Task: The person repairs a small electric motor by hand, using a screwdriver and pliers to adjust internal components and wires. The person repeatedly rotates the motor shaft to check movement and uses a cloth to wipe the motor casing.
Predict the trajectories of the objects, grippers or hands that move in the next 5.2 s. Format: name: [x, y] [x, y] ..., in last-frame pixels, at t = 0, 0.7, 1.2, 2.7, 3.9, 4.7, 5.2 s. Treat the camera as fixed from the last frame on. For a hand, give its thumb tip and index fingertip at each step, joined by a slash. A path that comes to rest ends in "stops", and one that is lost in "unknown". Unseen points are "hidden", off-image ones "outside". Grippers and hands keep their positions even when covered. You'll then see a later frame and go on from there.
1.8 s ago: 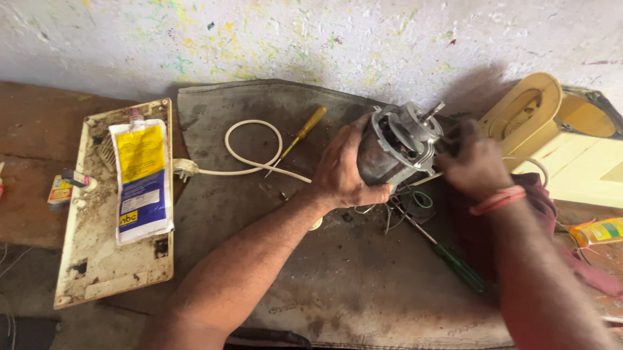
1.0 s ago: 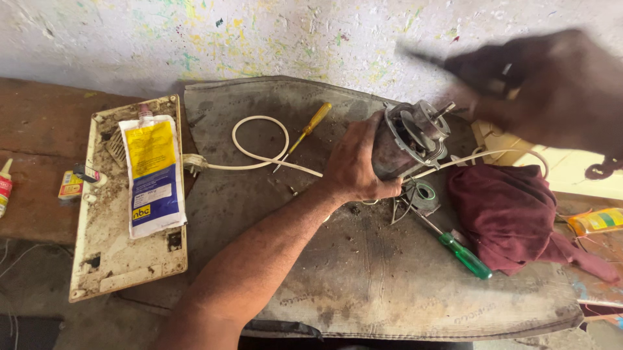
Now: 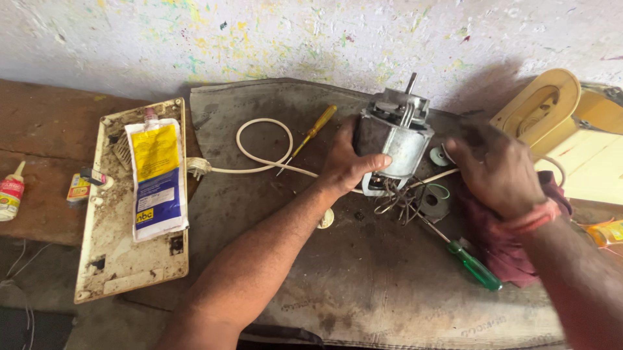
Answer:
small metal electric motor: [394, 142] [395, 149] [398, 151] [410, 158] [414, 164] stops
olive-handled pliers: [524, 136] [528, 196] stops
left hand: [387, 161]/[378, 120] [390, 168]/[378, 121] [392, 172]/[379, 124] [402, 183]/[393, 132] [407, 187]/[397, 131] stops
right hand: [447, 150]/[462, 127] [432, 135]/[429, 118] [433, 140]/[432, 115] [465, 114]/[446, 115] [460, 112]/[453, 119] [452, 117]/[442, 120] [455, 115]/[443, 119]

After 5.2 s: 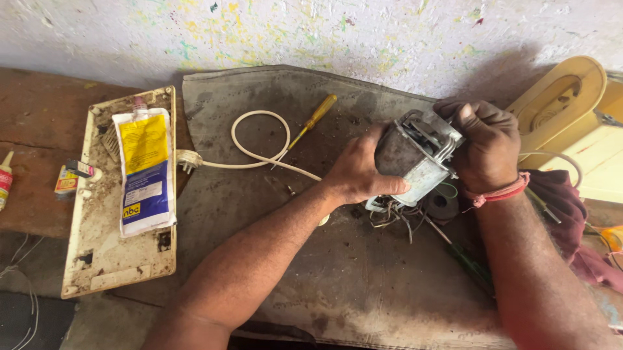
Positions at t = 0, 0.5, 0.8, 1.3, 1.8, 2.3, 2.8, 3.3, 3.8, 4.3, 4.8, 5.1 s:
small metal electric motor: [414, 160] [415, 161] [413, 162] [414, 162] [414, 162] [413, 165] [376, 141] [377, 147] [377, 155] [374, 149] [379, 128] [381, 118]
olive-handled pliers: [539, 202] [539, 202] [539, 202] [539, 202] [539, 202] [507, 186] [477, 171] [518, 168] [513, 205] [521, 202] [526, 206] [534, 214]
left hand: [406, 186]/[398, 125] [405, 188]/[400, 126] [406, 188]/[399, 124] [405, 188]/[399, 125] [408, 187]/[401, 127] [406, 189]/[400, 130] [371, 135]/[371, 129] [383, 136]/[353, 135] [385, 126]/[336, 82] [397, 116]/[380, 106] [370, 85]/[344, 102] [370, 88]/[317, 81]
right hand: [462, 107]/[449, 111] [468, 106]/[453, 114] [464, 109]/[450, 114] [466, 108]/[450, 115] [462, 105]/[455, 117] [467, 109]/[456, 114] [478, 197]/[497, 175] [521, 198]/[539, 191] [494, 229]/[515, 197] [494, 223]/[519, 204] [495, 223]/[520, 202] [500, 223]/[522, 198]

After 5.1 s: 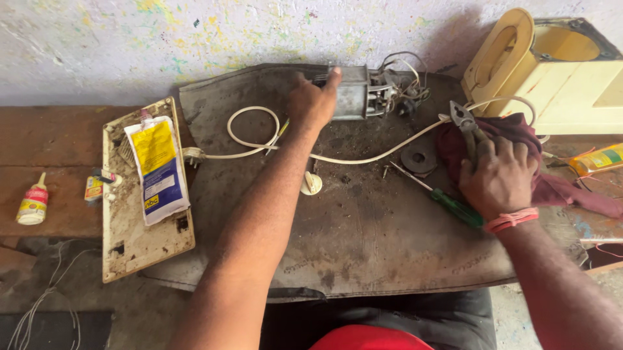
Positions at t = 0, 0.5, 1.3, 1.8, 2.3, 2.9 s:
olive-handled pliers: [470, 131] [374, 173] [381, 189] stops
maroon cloth: [492, 154] [492, 154] [490, 99] [463, 147] [432, 146] [466, 141]
left hand: [337, 71]/[294, 75] [348, 81]/[311, 73] [412, 82]/[428, 91] [477, 125]/[495, 127] [437, 107]/[431, 98] [452, 101]/[448, 92]
right hand: [464, 162]/[477, 137] [378, 195]/[379, 164] [483, 135]/[495, 120] [483, 133]/[474, 115] [434, 110]/[438, 90] [508, 83]/[476, 81]

